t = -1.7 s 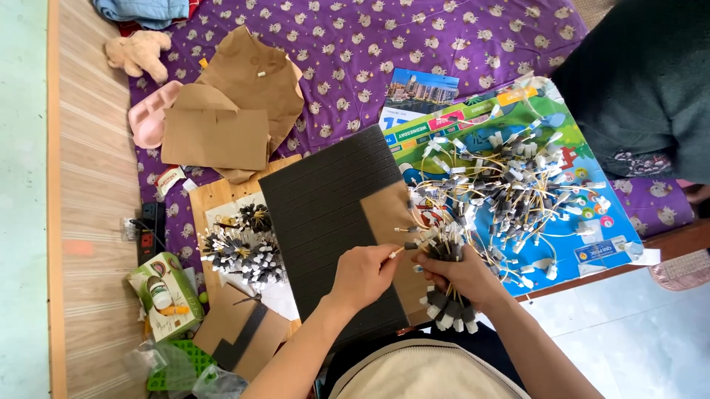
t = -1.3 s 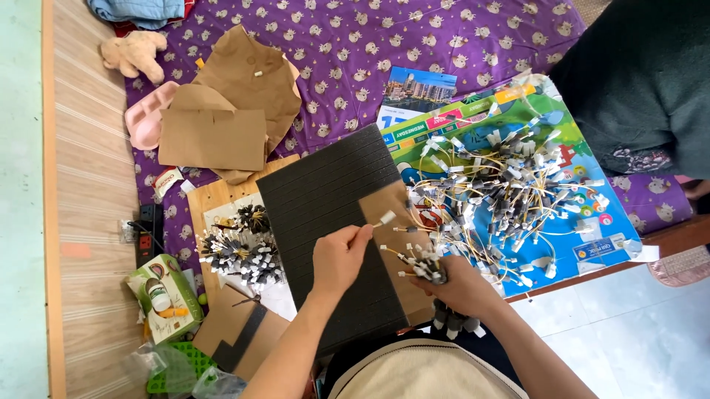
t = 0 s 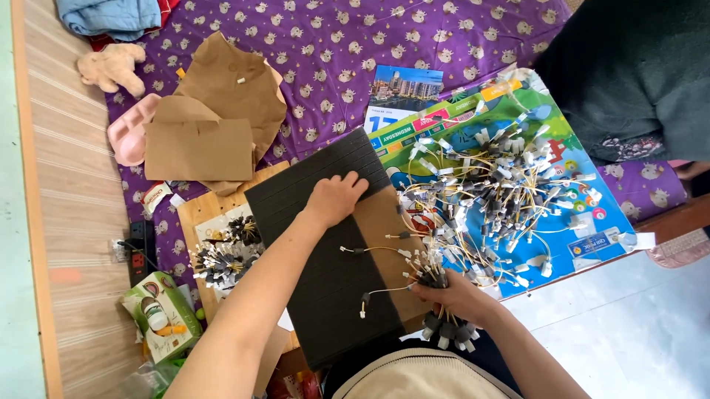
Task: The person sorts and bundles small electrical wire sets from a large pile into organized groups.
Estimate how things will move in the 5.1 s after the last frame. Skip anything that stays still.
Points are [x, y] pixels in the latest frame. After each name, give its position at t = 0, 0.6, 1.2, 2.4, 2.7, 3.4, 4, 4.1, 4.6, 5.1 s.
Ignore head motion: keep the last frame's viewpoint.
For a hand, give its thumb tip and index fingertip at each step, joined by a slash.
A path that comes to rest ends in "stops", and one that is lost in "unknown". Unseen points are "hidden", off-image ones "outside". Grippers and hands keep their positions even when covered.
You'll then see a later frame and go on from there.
bundle of foam-wrapped wires: [442, 299] [445, 294] [463, 277] [455, 306] [450, 304] [452, 302] [443, 319] [460, 312] [462, 320] [467, 307]
yellow wire with white connectors: [386, 290] [396, 271] hidden [377, 237] [350, 241] [356, 239] [354, 242] [351, 262] [351, 320] [372, 290]
dark foam strip: hidden [333, 100] [400, 268] [364, 280] [375, 291] [386, 265] [388, 274] [402, 277] [385, 291] [401, 280]
left hand: [350, 195]/[357, 187] [326, 130]/[324, 135] [367, 302]/[381, 293] [370, 279]/[376, 275] [390, 280]/[387, 284] [393, 277]/[388, 285] [395, 269]/[398, 270] [394, 286]/[402, 264] [368, 250]/[378, 237] [392, 282]/[391, 272]
right hand: [404, 287]/[418, 296] [422, 273]/[426, 273] [439, 238]/[430, 238] [426, 264]/[416, 253] [424, 261]/[406, 240] [419, 267]/[411, 257] [400, 294]/[402, 280] [420, 284]/[418, 270] [417, 311]/[416, 285] [422, 279]/[429, 281]

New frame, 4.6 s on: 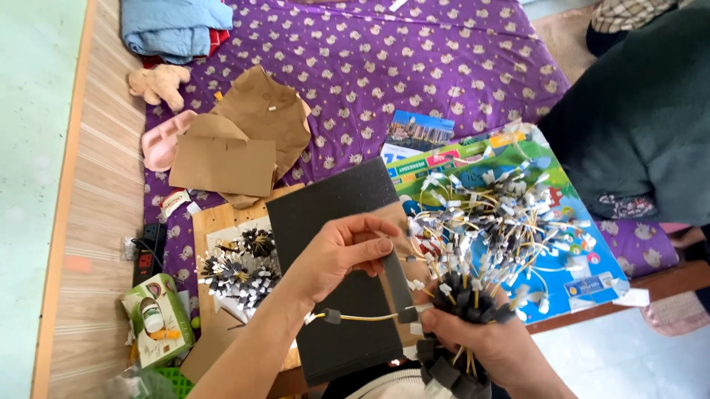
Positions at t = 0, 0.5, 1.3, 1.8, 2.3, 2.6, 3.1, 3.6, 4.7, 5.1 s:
bundle of foam-wrapped wires: [466, 327] [471, 312] [479, 318] [479, 317] [472, 326] [466, 314] [460, 304] [458, 312] [424, 299] [425, 301]
yellow wire with white connectors: [364, 318] [392, 281] [390, 244] [380, 266] [374, 304] [395, 266] [437, 314] hidden hidden hidden
yellow wire with white connectors: [377, 262] [377, 262] [377, 262] [377, 262] [377, 262] [377, 262] [377, 262] [385, 265] [383, 289] [384, 290]
dark foam strip: [399, 290] [418, 274] [430, 266] [427, 269] [419, 288] hidden hidden hidden hidden hidden
left hand: [391, 248]/[399, 240] [417, 261]/[415, 256] [411, 278]/[422, 271] [428, 302]/[442, 267] [429, 306]/[428, 278] [426, 301]/[407, 308] [430, 310]/[399, 322] [389, 273]/[394, 271] [363, 217]/[361, 206] [365, 152]/[359, 158]
right hand: [426, 314]/[426, 293] [433, 283]/[438, 287] [453, 274]/[448, 289] [443, 284]/[448, 288] [443, 280]/[441, 308] [441, 281]/[437, 301] [438, 278]/[429, 263] [436, 288]/[433, 294] [401, 285]/[409, 299] [400, 283]/[409, 299]

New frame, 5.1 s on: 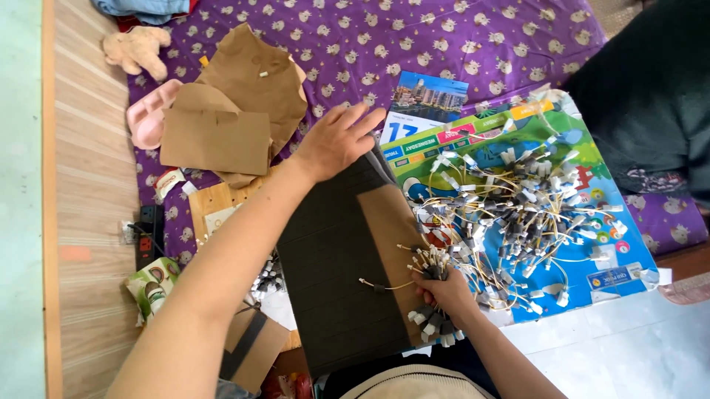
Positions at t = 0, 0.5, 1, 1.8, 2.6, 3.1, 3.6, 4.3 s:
bundle of foam-wrapped wires: [435, 295] [451, 305] [446, 317] [451, 329] [463, 315] [462, 325] [459, 329] [453, 323]
yellow wire with white connectors: [390, 288] [388, 288] [353, 330] [363, 309] [404, 277] [364, 311] [375, 336] [390, 309]
dark foam strip: [379, 164] [310, 143] [383, 308] [396, 308] [383, 295] [390, 310] [410, 284] [398, 302]
left hand: [367, 133]/[360, 142] [307, 182]/[315, 179] [367, 324]/[381, 309] [383, 296]/[393, 294] [384, 285]/[385, 276] [404, 297]/[402, 261] [413, 298]/[407, 262] [399, 311]/[398, 326]
right hand: [408, 275]/[418, 293] [431, 277]/[424, 268] [424, 286]/[420, 277] [423, 290]/[393, 281] [447, 268]/[415, 262] [432, 285]/[430, 276] [424, 294]/[423, 290] [422, 296]/[439, 291]

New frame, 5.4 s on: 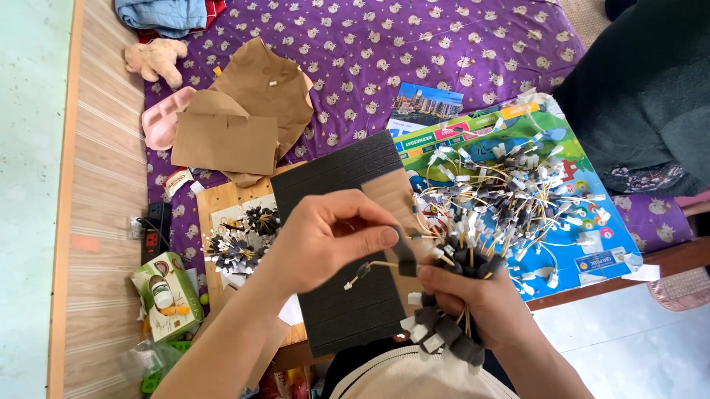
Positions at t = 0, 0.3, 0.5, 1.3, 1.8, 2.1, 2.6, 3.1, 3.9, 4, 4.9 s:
bundle of foam-wrapped wires: [461, 297] [472, 290] [469, 295] [469, 301] [461, 293] [463, 288] [525, 285] [466, 260] [441, 301] [439, 300] [456, 287]
yellow wire with white connectors: [379, 264] [387, 219] [377, 228] [355, 253] [400, 241] [429, 283] hidden hidden hidden hidden hidden
yellow wire with white connectors: hidden hidden hidden hidden [422, 236] [422, 236] [426, 230] [418, 227] [391, 288] [392, 288] [412, 249]
dark foam strip: [405, 253] [419, 256] [422, 250] [415, 259] hidden hidden hidden hidden hidden hidden hidden
left hand: [396, 239]/[398, 235] [411, 298]/[414, 295] [396, 265]/[401, 267] [415, 282]/[424, 238] [417, 285]/[409, 279] [430, 296]/[403, 324] [422, 247]/[416, 240] [399, 241]/[404, 232] [369, 190]/[368, 173] [367, 186]/[367, 173] [312, 139]/[311, 143]
right hand: [420, 273]/[428, 272] [440, 252]/[439, 254] [441, 257]/[438, 267] [432, 261]/[435, 278] [433, 256]/[427, 276] [442, 260]/[426, 253] [505, 264]/[500, 256] [441, 232]/[444, 252] [414, 287]/[415, 285] [413, 288]/[416, 284] [439, 263]/[432, 258]

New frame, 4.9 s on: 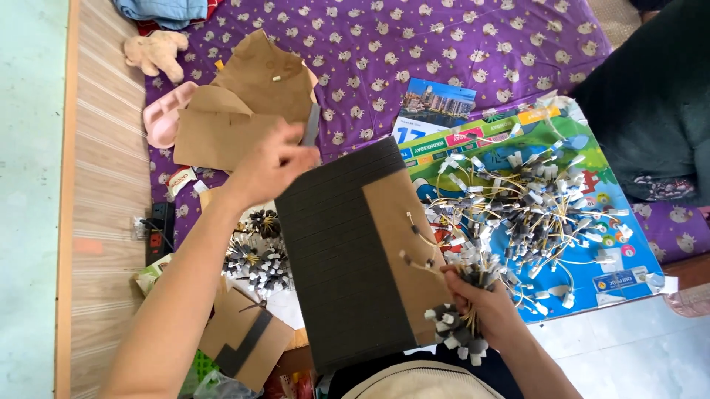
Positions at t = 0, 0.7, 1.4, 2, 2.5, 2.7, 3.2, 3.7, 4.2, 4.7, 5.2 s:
bundle of foam-wrapped wires: [468, 308] [466, 321] [492, 331] [488, 346] [487, 346] [490, 351] [466, 371] [499, 352] [530, 375] [554, 384] [543, 362]
yellow wire with white connectors: [422, 267] [395, 258] [429, 249] [423, 251] [433, 259] [437, 259] [386, 271] [436, 234] [422, 342] [442, 344] [470, 274]
dark foam strip: [312, 124] [409, 318] [417, 288] [429, 292] [443, 291] [445, 292] [445, 289] [445, 286] [460, 312] [486, 326] [509, 335]
left hand: [318, 156]/[316, 156] [393, 314]/[414, 314] [402, 288]/[411, 277] [436, 299]/[425, 299] [448, 309]/[428, 320] [450, 308]/[430, 321] [447, 296]/[422, 316] [431, 299]/[438, 281] [442, 279]/[463, 268] [478, 289]/[482, 275] [526, 388]/[542, 368]
right hand: [450, 282]/[443, 275] [440, 284]/[432, 283] [475, 286]/[467, 263] [457, 310]/[466, 293] [459, 308]/[472, 298] [456, 314]/[486, 311] [444, 364]/[443, 341] [474, 312]/[472, 298] [497, 353]/[485, 332] [510, 350]/[514, 360] [509, 319]/[506, 313]

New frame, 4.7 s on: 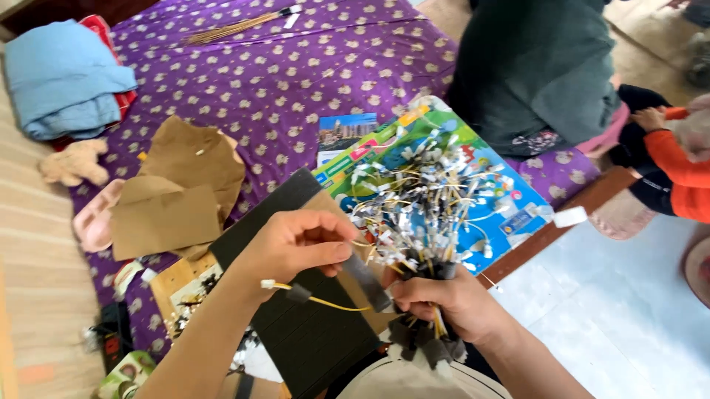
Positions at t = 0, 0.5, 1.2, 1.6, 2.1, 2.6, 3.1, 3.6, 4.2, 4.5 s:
bundle of foam-wrapped wires: [428, 305] [425, 294] [428, 298] [426, 289] [418, 291] [422, 293] [421, 299] [405, 299] [442, 276] [443, 275]
yellow wire with white connectors: [324, 301] [345, 244] [346, 228] [315, 254] [304, 265] [315, 255] [321, 274] [305, 256] hidden hidden
dark foam strip: [366, 279] [376, 277] [375, 260] [366, 256] [361, 264] [366, 270] [368, 279] hidden hidden hidden
left hand: [347, 252]/[352, 242] [365, 299]/[372, 281] [382, 285]/[371, 274] [347, 273]/[365, 248] [351, 262]/[356, 260] [335, 269]/[370, 256] [334, 361]/[362, 267] [349, 294]/[357, 305] [349, 252]/[347, 264] [372, 263]/[366, 275]
right hand: [390, 292]/[399, 299] [391, 271]/[392, 269] [397, 272]/[398, 262] [387, 285]/[392, 273] [376, 292]/[382, 280] [386, 277]/[386, 266] [389, 267]/[389, 291] [375, 268]/[374, 283] [418, 256]/[417, 250] [419, 250]/[412, 249]

